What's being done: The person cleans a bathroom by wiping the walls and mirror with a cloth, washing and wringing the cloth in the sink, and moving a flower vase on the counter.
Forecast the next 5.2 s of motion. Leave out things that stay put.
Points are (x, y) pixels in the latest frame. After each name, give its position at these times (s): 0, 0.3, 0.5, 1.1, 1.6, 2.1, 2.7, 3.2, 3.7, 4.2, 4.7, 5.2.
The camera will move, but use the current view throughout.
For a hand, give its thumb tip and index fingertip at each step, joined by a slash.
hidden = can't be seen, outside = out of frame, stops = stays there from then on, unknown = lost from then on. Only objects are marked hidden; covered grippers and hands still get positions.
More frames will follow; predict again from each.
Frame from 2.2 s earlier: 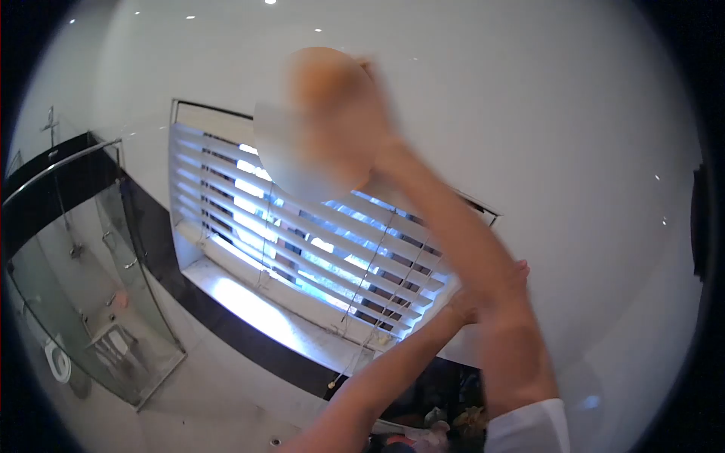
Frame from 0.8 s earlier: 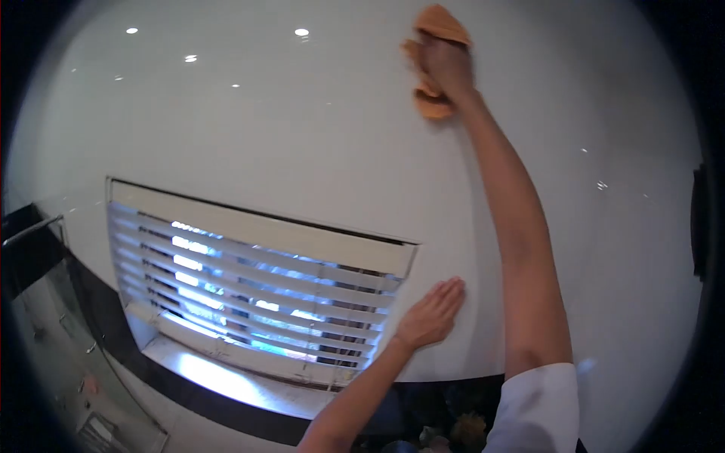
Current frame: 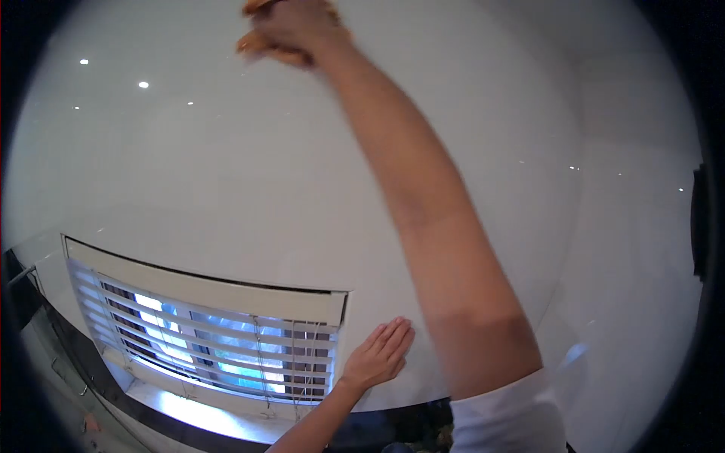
orange cleaning cloth: (283, 32) (455, 11) (542, 94) (307, 45) (396, 242) (412, 251) (473, 258) (354, 424) (411, 286) (369, 324) (532, 285) (421, 228)
left hand: (402, 357)/(410, 330) (401, 356)/(412, 331) (402, 356)/(409, 329) (398, 358)/(406, 330) (383, 383)/(394, 366) (336, 415)/(344, 403) (320, 405)/(322, 393) (272, 432)/(266, 420) (278, 442)/(274, 431) (337, 415)/(341, 403) (393, 393)/(405, 366) (405, 369)/(417, 350)
right hand: (259, 19)/(275, 6) outside (530, 66)/(536, 74) (281, 28)/(298, 28) (392, 270)/(378, 243) (385, 261)/(391, 251) (455, 264)/(453, 253) (356, 426)/(345, 417) (395, 288)/(401, 272) (362, 342)/(366, 322) (522, 283)/(521, 276) (413, 242)/(418, 218)

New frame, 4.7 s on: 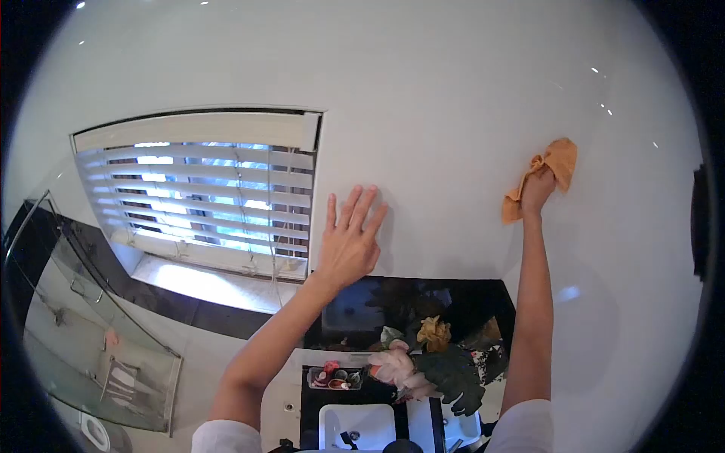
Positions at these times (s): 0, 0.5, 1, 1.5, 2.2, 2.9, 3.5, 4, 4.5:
orange cleaning cloth: (546, 172) (413, 50) (586, 136) (558, 315) (667, 218) (640, 240) (541, 248) (637, 212) (571, 306)
left hand: (370, 241)/(385, 206) (386, 211)/(400, 187) (393, 163)/(406, 137) (393, 169)/(409, 149) (438, 287)/(452, 273) (344, 340)/(352, 327) (331, 358)/(338, 346) (325, 373)/(334, 362) (388, 378)/(398, 370)
right hand: (535, 166)/(535, 159) (403, 64)/(409, 40) (584, 122)/(586, 123) (542, 288)/(543, 294) (659, 235)/(660, 222) (650, 199)/(656, 199) (536, 250)/(546, 235) (629, 222)/(632, 209) (567, 319)/(573, 305)

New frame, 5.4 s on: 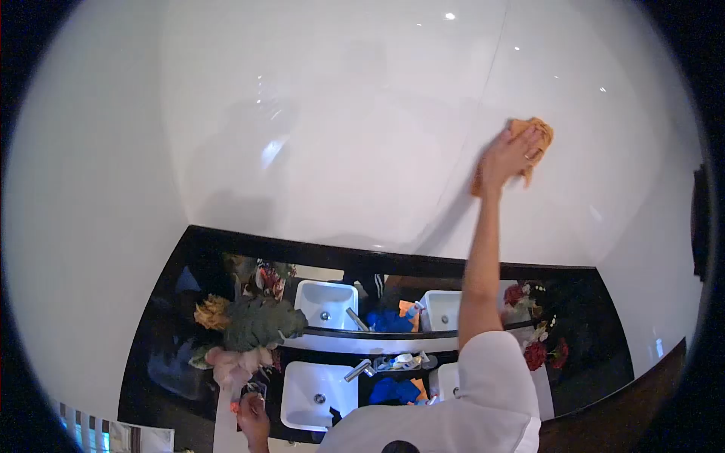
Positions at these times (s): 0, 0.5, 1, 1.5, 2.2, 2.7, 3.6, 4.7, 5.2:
orange cleaning cloth: (521, 145) (435, 98) (490, 228) (463, 250) (471, 259) (298, 245) (260, 205) (339, 43) (325, 223)
left hand: (254, 402)/(254, 396) (331, 234)/(341, 203) (371, 207)/(372, 170) (367, 243)/(370, 215) (342, 261)/(336, 233) (276, 304)/(255, 281) (232, 348)/(216, 325) (322, 265)/(289, 243) (313, 267)/(279, 242)
right hand: (510, 131)/(533, 126) (427, 120)/(423, 100) (485, 216)/(505, 216) (456, 258)/(454, 256) (460, 265)/(464, 260) (280, 253)/(282, 241) (260, 217)/(255, 198) (343, 45)/(316, 32) (338, 250)/(316, 220)

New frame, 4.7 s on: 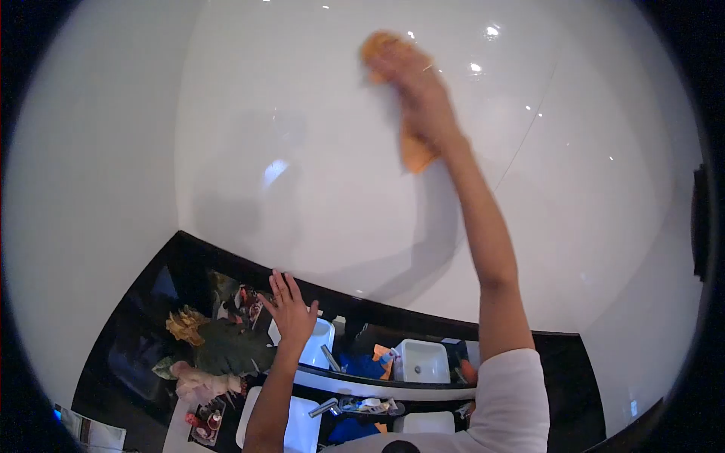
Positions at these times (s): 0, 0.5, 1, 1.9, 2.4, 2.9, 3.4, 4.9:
orange cleaning cloth: (397, 79) (336, 265) (422, 162) (281, 64) (192, 226) (265, 258) (274, 268) (285, 411)
left hand: (315, 304)/(286, 274) (306, 303)/(276, 271) (314, 294)/(276, 271) (310, 295)/(271, 272) (307, 295)/(282, 272) (127, 443)/(121, 443) (101, 446)/(106, 445) outside
right hand: (399, 82)/(377, 61) (345, 296)/(327, 261) (418, 174)/(404, 157) (261, 47)/(254, 36) (189, 240)/(180, 226) (275, 265)/(254, 252) (285, 274)/(264, 261) (291, 413)/(280, 398)

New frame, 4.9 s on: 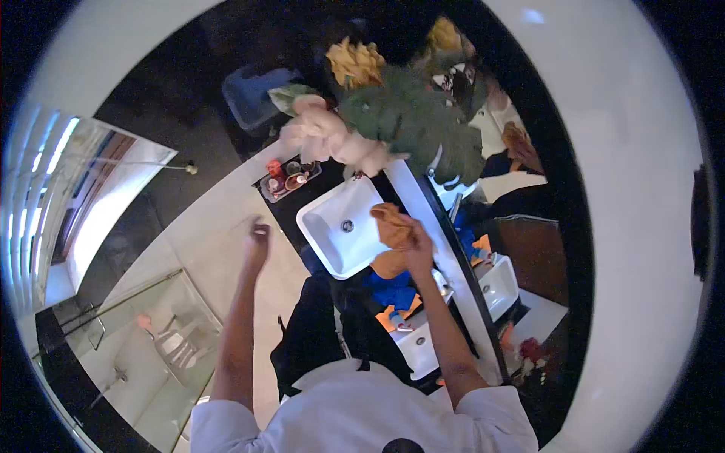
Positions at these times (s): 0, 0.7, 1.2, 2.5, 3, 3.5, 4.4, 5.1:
orange cleaning cloth: (392, 236) (366, 231) (373, 238) (368, 232) (366, 233) (369, 237) (361, 232) (363, 234)
left hand: (265, 228)/(260, 217) (365, 229)/(363, 226) (375, 246)/(373, 239) (369, 222)/(372, 225) (364, 224)/(368, 228) (370, 225)/(374, 229) (358, 224)/(363, 227) (364, 225)/(370, 230)
right hand: (396, 242)/(402, 217) (413, 262)/(409, 258) (412, 267)/(410, 261) (376, 226)/(373, 225) (372, 226)/(371, 229) (376, 227)/(376, 227) (360, 231)/(362, 231) (362, 233)/(363, 235)

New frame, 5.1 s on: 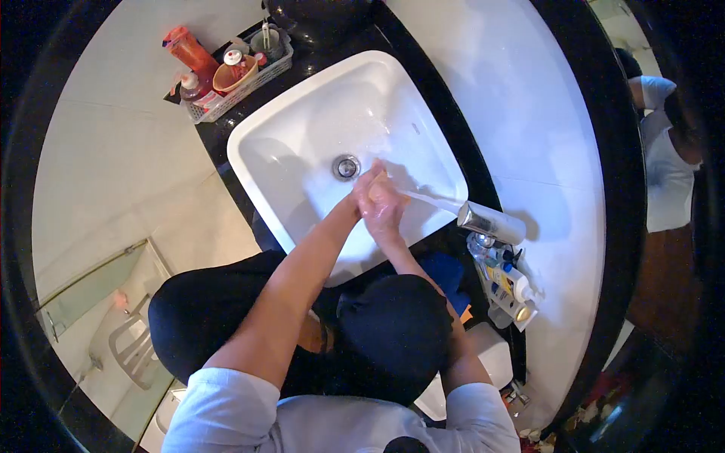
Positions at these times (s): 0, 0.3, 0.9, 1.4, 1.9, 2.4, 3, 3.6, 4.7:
orange cleaning cloth: (379, 183) (377, 180) (387, 192) (374, 184) (395, 180) (384, 195) (378, 185) (384, 189) (370, 182)
left hand: (383, 164)/(396, 175) (391, 171)/(400, 179) (380, 167)/(386, 177) (372, 170)/(382, 176) (392, 167)/(386, 173) (380, 169)/(399, 173) (353, 155)/(360, 159) (385, 169)/(395, 172) (383, 177)/(388, 187)
right hand: (376, 181)/(378, 188) (381, 179)/(382, 184) (396, 167)/(392, 168) (365, 185)/(367, 187) (416, 171)/(405, 163) (394, 171)/(397, 181) (403, 188)/(403, 186) (393, 165)/(391, 171) (368, 176)/(372, 181)

